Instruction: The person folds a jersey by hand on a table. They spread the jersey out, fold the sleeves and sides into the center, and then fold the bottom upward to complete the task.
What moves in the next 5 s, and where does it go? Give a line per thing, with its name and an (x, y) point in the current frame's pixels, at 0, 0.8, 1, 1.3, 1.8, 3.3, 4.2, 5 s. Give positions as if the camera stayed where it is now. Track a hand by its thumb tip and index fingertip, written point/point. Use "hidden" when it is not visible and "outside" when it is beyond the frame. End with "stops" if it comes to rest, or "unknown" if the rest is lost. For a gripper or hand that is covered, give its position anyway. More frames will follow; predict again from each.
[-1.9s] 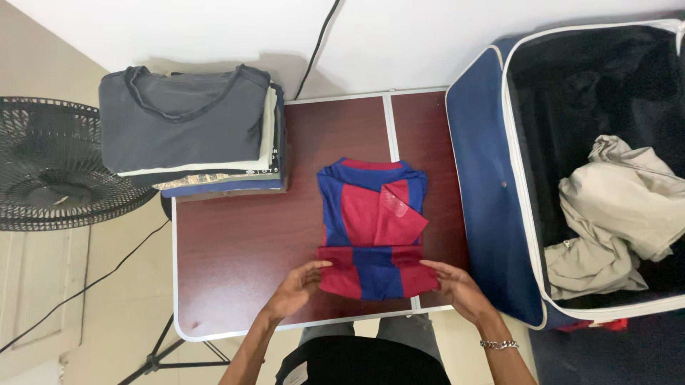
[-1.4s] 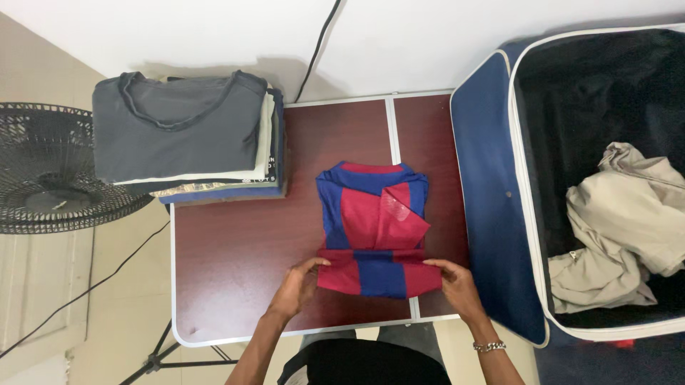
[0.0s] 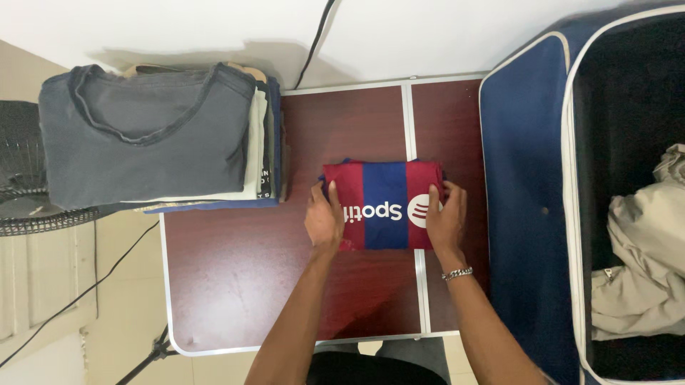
red and blue striped jersey: (383, 205) (443, 211) (458, 194) (398, 231) (376, 243) (382, 237) (378, 238) (382, 242)
left hand: (333, 187)/(321, 185) (372, 194)/(367, 185) (383, 208)/(422, 212) (323, 225)/(361, 229) (325, 237)/(314, 230) (333, 215)/(322, 209) (330, 222)/(314, 223) (340, 234)/(318, 223)
right hand: (431, 187)/(445, 183) (455, 201)/(464, 182) (433, 231)/(452, 213) (353, 268)/(359, 250) (418, 240)/(439, 228) (434, 227)/(449, 222) (438, 264)/(442, 255) (426, 255)/(435, 258)

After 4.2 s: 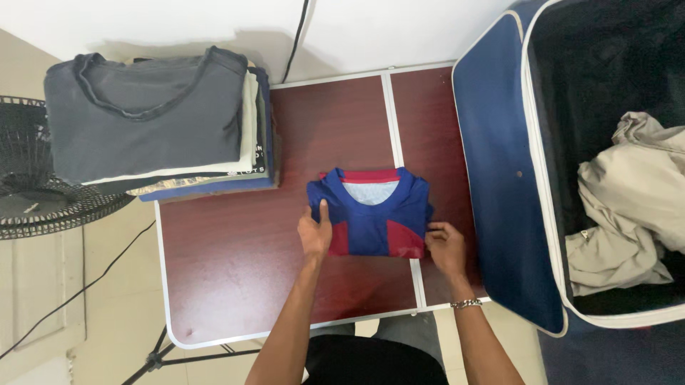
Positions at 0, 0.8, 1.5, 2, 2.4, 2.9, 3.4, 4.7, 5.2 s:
red and blue striped jersey: (370, 214) (374, 216) (371, 200) (365, 189) (360, 187) (367, 195) stops
left hand: (324, 200)/(309, 205) (334, 211)/(313, 203) (337, 198)/(316, 196) (330, 184)/(315, 169) (315, 204)/(300, 197) (318, 219)/(308, 211) (318, 209)/(303, 199) (313, 173)/(309, 175) (317, 177)/(312, 178)
right hand: (429, 234)/(431, 226) (417, 225)/(425, 228) (409, 208)/(421, 208) (403, 192)/(409, 185) (407, 201)/(418, 196) (415, 219)/(425, 218) (413, 212)/(427, 206) (408, 192)/(417, 188) (416, 195)/(416, 191)

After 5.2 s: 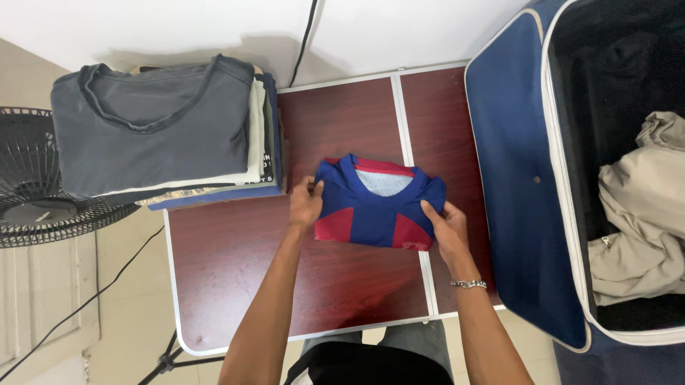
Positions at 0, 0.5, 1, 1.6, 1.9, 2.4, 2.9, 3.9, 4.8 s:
left hand: (322, 182)/(317, 183) (331, 208)/(316, 203) (329, 216)/(316, 212) (331, 212)/(318, 205) (330, 189)/(326, 189) (328, 182)/(330, 177) (325, 182)/(314, 184) (322, 208)/(313, 209) (324, 237)/(321, 239)
right hand: (424, 203)/(423, 197) (415, 223)/(416, 219) (415, 236)/(422, 240) (425, 201)/(426, 192) (415, 196)/(418, 192) (425, 194)/(427, 186) (429, 194)/(439, 194) (428, 216)/(438, 214) (430, 238)/(432, 237)

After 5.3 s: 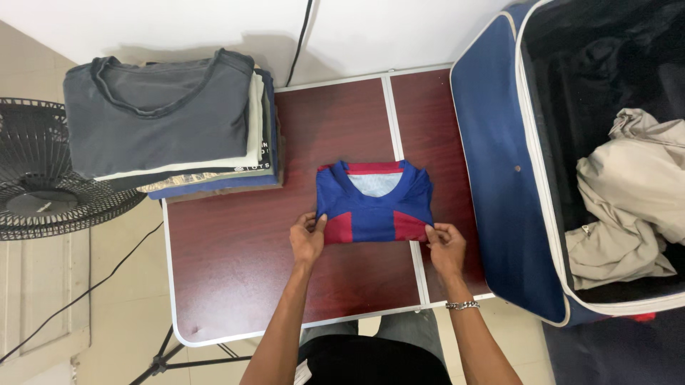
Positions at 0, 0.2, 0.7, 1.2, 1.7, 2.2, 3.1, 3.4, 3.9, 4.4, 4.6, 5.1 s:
left hand: (324, 216)/(317, 214) (322, 220)/(316, 220) (318, 244)/(314, 242) (317, 200)/(313, 186) (326, 168)/(324, 163) (340, 196)/(314, 187) (311, 197)/(318, 191) (318, 201)/(323, 193) (323, 199)/(329, 190) (325, 202)/(329, 195) (326, 193)/(323, 194) (317, 189)/(313, 190)
right hand: (425, 227)/(429, 227) (423, 233)/(429, 232) (423, 242)/(425, 240) (425, 196)/(431, 187) (422, 177)/(425, 166) (407, 211)/(419, 200) (422, 197)/(422, 192) (421, 195)/(418, 191) (414, 195)/(410, 190) (415, 194)/(411, 188) stops

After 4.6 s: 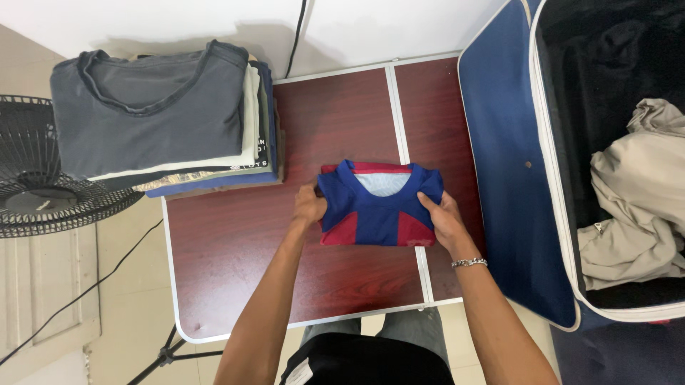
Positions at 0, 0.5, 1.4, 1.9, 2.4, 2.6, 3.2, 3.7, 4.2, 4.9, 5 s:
left hand: (327, 193)/(324, 193) (318, 188)/(314, 188) (325, 200)/(317, 210) (328, 236)/(320, 227) (329, 178)/(326, 176) (323, 179)/(312, 174) (378, 219)/(359, 185) (384, 241)/(378, 212) (328, 223)/(311, 203) (327, 233)/(323, 232) (331, 239)/(323, 238)
right hand: (419, 194)/(416, 187) (421, 195)/(420, 189) (429, 215)/(439, 215) (428, 241)/(439, 230) (433, 186)/(436, 184) (436, 195)/(447, 188) (416, 204)/(434, 184) (371, 246)/(380, 217) (413, 237)/(425, 216) (434, 234)/(441, 228) (434, 236)/(444, 233)

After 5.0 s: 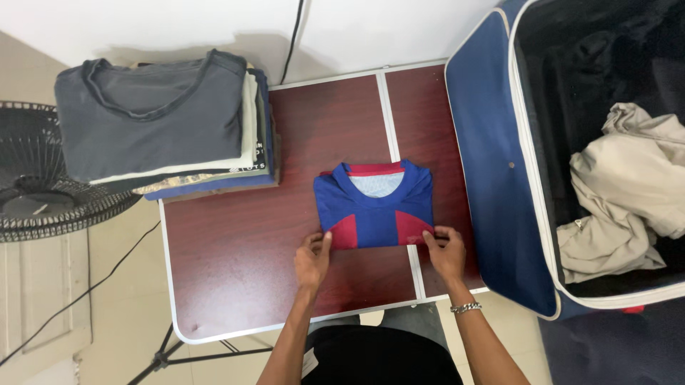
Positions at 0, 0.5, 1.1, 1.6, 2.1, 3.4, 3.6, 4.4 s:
red and blue striped jersey: (374, 205) (380, 207) (382, 207) (383, 214) (391, 228) (382, 222) (382, 222) (387, 229)
left hand: (327, 238)/(320, 237) (334, 246)/(333, 247) (336, 238)/(333, 237) (346, 257)/(338, 256) (345, 240)/(330, 227) (383, 258)/(347, 223) (367, 252)/(344, 226) (357, 241)/(355, 228)
right hand: (427, 234)/(437, 231) (435, 233)/(435, 234) (434, 227)/(431, 238) (438, 235)/(440, 235) (437, 220)/(448, 204) (429, 226)/(445, 208) (420, 223)/(425, 204) (419, 230)/(426, 214)

